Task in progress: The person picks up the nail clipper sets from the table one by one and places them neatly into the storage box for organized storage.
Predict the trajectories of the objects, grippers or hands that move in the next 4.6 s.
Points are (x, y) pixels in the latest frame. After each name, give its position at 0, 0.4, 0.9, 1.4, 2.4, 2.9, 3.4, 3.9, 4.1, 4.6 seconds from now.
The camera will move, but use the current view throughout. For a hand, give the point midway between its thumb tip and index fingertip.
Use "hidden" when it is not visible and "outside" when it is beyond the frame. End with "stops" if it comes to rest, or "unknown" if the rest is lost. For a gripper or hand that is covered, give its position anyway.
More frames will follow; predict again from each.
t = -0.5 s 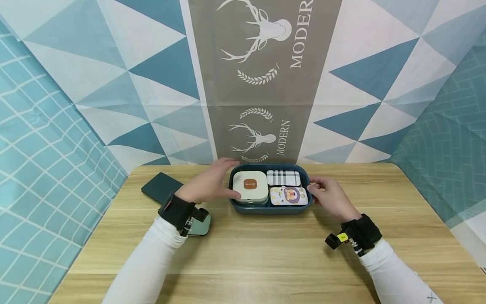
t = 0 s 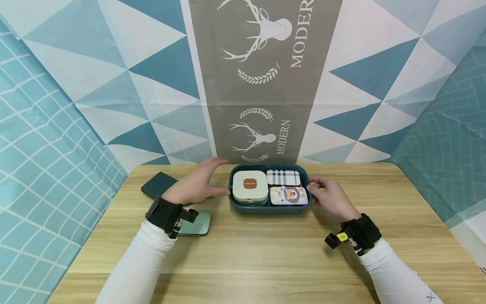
left hand: (223, 177) (216, 177) (201, 178) (183, 178) (165, 186) (163, 188) (162, 189) stops

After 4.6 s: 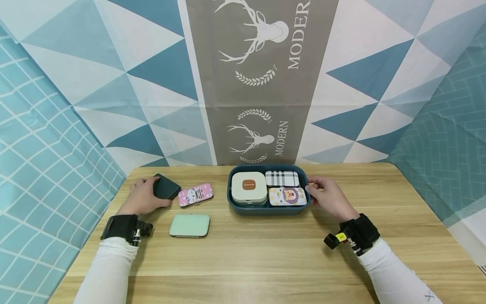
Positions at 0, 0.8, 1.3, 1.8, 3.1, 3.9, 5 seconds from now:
dark teal nail clipper case: (163, 188) (162, 186) (166, 182) (171, 177) (191, 169) (201, 168) (217, 167)
left hand: (158, 190) (157, 188) (161, 183) (167, 180) (186, 174) (196, 173) (213, 171)

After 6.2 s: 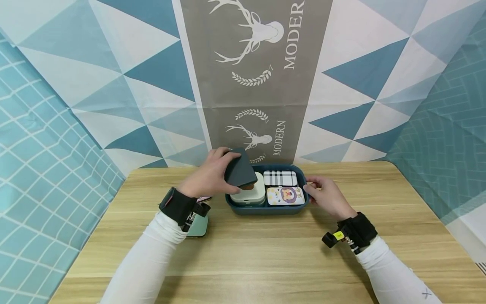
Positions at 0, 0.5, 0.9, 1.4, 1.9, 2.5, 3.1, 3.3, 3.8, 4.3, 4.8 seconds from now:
dark teal nail clipper case: (238, 169) (245, 170) (250, 170) (255, 171) (261, 172) (268, 173) (274, 174) (277, 174) (282, 176) (285, 178) (286, 180)
left hand: (235, 173) (242, 173) (247, 174) (253, 175) (258, 175) (266, 176) (272, 179) (274, 179) (279, 180) (283, 183) (284, 185)

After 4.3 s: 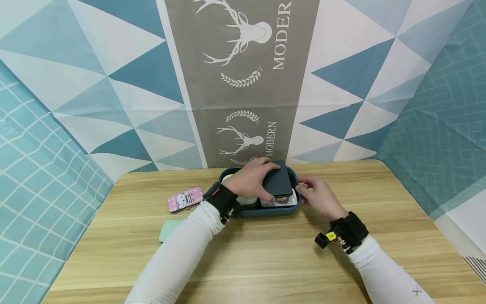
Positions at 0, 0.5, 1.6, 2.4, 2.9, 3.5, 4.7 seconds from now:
left hand: (275, 184) (276, 186) (278, 188) (277, 189) (277, 187) (274, 179) (239, 167)

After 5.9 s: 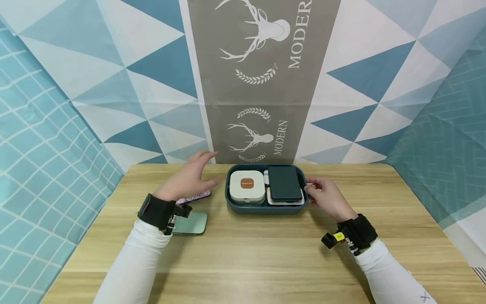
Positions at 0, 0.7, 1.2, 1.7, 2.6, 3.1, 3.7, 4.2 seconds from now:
left hand: (213, 166) (198, 177) (194, 182) (193, 188) stops

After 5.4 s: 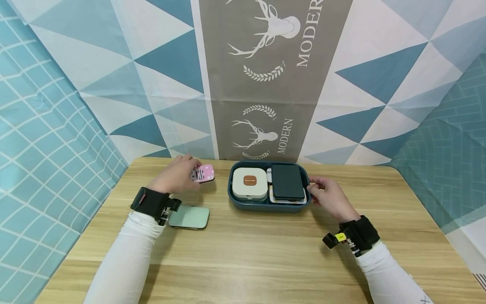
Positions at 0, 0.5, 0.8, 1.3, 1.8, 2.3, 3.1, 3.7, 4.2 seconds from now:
pink cartoon nail clipper case: (198, 175) (201, 171) (204, 169) (209, 166) (215, 163) (223, 161) (234, 161) (242, 161) (245, 163)
left hand: (194, 177) (196, 173) (199, 171) (204, 168) (211, 165) (220, 164) (231, 163) (237, 163) (241, 165)

